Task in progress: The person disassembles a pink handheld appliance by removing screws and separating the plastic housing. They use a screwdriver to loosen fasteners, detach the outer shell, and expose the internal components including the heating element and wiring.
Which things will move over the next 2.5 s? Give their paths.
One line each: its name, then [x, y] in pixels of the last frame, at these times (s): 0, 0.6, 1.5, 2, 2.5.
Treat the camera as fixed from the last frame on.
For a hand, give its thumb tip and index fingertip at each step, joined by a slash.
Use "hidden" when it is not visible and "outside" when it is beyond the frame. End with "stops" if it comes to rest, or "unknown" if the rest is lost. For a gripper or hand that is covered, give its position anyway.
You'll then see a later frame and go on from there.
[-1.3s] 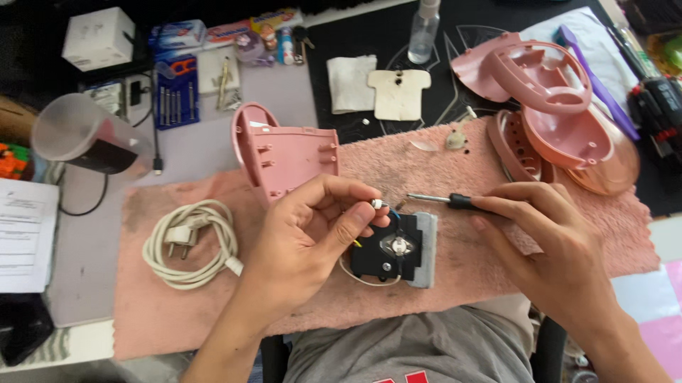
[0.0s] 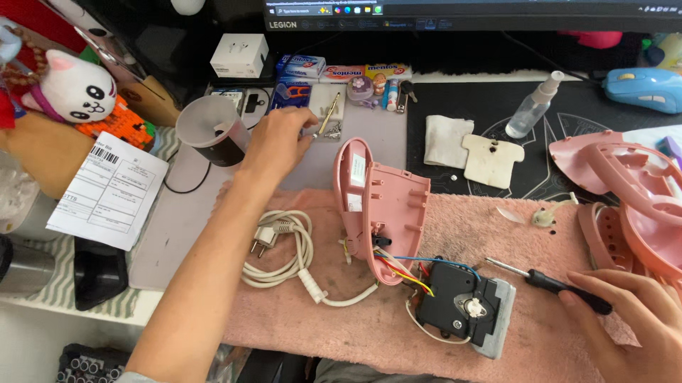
black-handled screwdriver: [548, 283] [548, 283] [548, 283] [562, 289] [541, 348]
left hand: [308, 138]/[313, 126] [411, 258]/[420, 256] [443, 341]/[447, 320] [466, 338]/[472, 327] [458, 337]/[469, 325]
right hand: [567, 291]/[575, 275] [482, 332]/[490, 313] [470, 331]/[479, 334] [565, 312]/[574, 287] [514, 346]/[540, 336]

